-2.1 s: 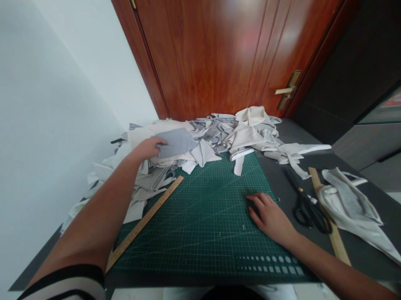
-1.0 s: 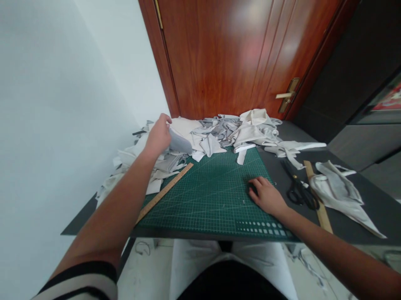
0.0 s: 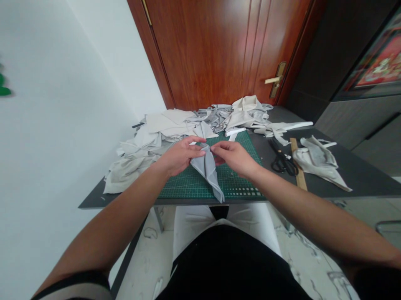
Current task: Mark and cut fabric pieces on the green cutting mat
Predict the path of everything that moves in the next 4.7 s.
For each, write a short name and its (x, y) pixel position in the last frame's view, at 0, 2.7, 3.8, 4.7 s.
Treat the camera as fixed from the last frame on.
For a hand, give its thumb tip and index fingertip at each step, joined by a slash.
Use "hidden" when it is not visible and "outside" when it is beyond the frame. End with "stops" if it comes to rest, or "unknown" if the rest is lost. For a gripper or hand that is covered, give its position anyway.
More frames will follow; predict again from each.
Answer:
grey fabric piece: (207, 169) (210, 134) (192, 206) (207, 168)
left hand: (207, 154)/(207, 142) (192, 145)/(193, 141) (202, 174)/(201, 165) (181, 166)/(179, 165)
right hand: (207, 149)/(209, 154) (224, 69)/(220, 70) (199, 179)/(196, 171) (220, 129)/(224, 132)

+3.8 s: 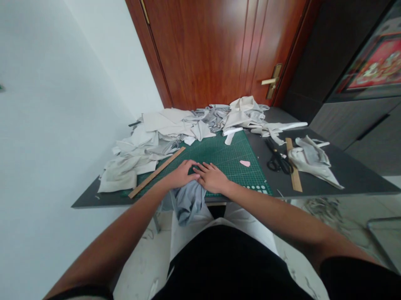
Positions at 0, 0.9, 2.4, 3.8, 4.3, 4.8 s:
grey fabric piece: (189, 201) (204, 163) (198, 113) (212, 177) stops
left hand: (200, 169)/(199, 160) (178, 161)/(176, 160) (112, 87)/(100, 68) (203, 168)/(201, 161) (218, 164)/(218, 155) (229, 161)/(229, 153)
right hand: (196, 174)/(194, 167) (217, 123)/(221, 127) (270, 75)/(279, 72) (225, 152)/(228, 148) (239, 156)/(234, 154) (237, 157)/(238, 155)

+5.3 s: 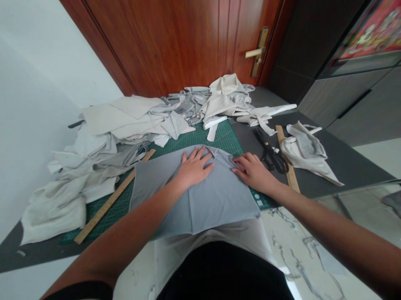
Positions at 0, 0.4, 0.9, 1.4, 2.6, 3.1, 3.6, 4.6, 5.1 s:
grey fabric piece: (197, 193) (193, 186) (188, 187) (187, 180) (192, 188) (183, 189) (180, 187) stops
wooden ruler: (118, 193) (118, 193) (118, 193) (130, 174) (202, 186) (200, 194) (199, 196) (197, 175) (197, 175)
left hand: (213, 164)/(213, 154) (212, 158)/(211, 148) (189, 167)/(191, 156) (131, 178)/(128, 173) (178, 170)/(177, 157) (151, 172)/(151, 160) (182, 187)/(185, 172) (203, 167)/(204, 183) (183, 165)/(183, 156)
right hand: (232, 169)/(233, 163) (240, 160)/(242, 159) (204, 159)/(205, 148) (208, 144)/(212, 138) (199, 197)/(201, 175) (196, 221)/(196, 188) (205, 235)/(192, 224) (200, 167)/(193, 156) (199, 188)/(196, 179)

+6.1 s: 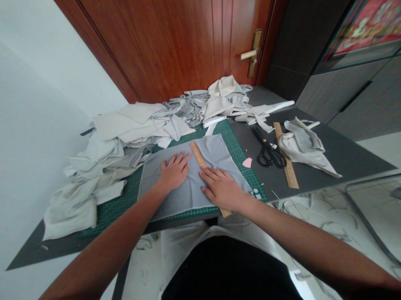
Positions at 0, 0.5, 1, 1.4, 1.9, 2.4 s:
left hand: (187, 164)/(190, 154) (161, 169)/(159, 159) (202, 162)/(204, 154) (204, 157)/(202, 147) (204, 147)/(202, 141) (202, 143)/(198, 131)
right hand: (203, 188)/(199, 174) (210, 189)/(207, 171) (207, 175)/(205, 162) (205, 177)/(208, 161) (207, 175)/(205, 162) (206, 174)/(205, 161)

